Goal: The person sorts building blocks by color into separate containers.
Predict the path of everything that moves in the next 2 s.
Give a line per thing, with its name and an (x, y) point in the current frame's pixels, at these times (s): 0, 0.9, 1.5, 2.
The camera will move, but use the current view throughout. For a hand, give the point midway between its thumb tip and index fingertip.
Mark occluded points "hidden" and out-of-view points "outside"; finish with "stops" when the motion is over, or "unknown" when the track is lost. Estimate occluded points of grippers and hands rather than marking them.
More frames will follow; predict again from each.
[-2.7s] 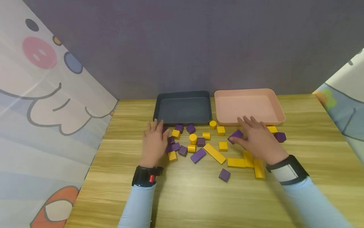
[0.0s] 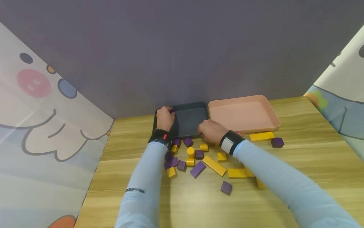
left hand: (172, 109) (172, 112) (174, 115) (169, 102)

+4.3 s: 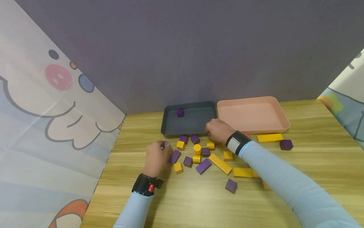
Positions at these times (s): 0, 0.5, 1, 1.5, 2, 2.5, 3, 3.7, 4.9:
purple cube: (165, 145) (165, 125) (184, 113) (188, 118) stops
flat purple rectangular block: (175, 157) (175, 157) (175, 157) (175, 157) (175, 157) (175, 157) (175, 157) (175, 157) (168, 151)
left hand: (167, 149) (166, 124) (185, 112) (189, 119) (188, 119) (185, 111) (172, 118) (172, 149) (168, 151)

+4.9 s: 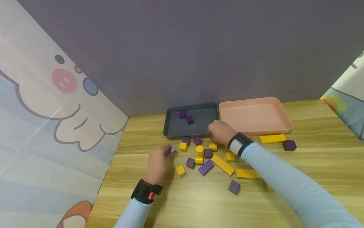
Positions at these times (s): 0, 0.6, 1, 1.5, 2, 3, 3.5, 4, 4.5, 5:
flat purple rectangular block: (170, 151) (167, 119) (172, 113) (175, 118) (177, 120) (175, 123) stops
left hand: (170, 152) (168, 117) (172, 113) (175, 122) (175, 124) (176, 116) (191, 152) (195, 171) (194, 169) (191, 166)

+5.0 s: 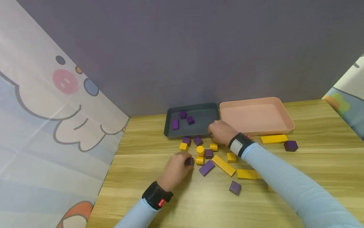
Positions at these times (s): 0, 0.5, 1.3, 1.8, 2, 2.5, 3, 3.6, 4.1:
purple cube: (189, 161) (184, 126) (200, 116) (201, 121) stops
left hand: (192, 166) (188, 128) (201, 115) (201, 120) (201, 120) (199, 118) (164, 109) (158, 126) (163, 129)
right hand: (212, 137) (212, 137) (213, 138) (212, 137) (212, 137) (213, 138) (212, 138) (211, 134) (249, 115)

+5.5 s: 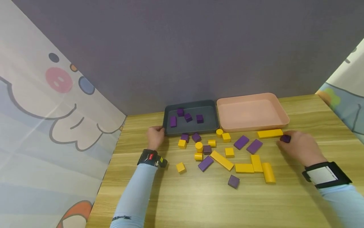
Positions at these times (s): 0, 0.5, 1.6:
purple cube: (286, 138) (289, 139) (208, 106)
right hand: (287, 142) (292, 142) (208, 108)

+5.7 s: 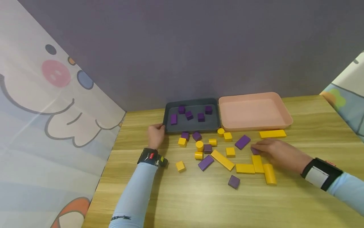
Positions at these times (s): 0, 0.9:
flat purple rectangular block: (256, 149) (202, 100)
right hand: (259, 153) (202, 100)

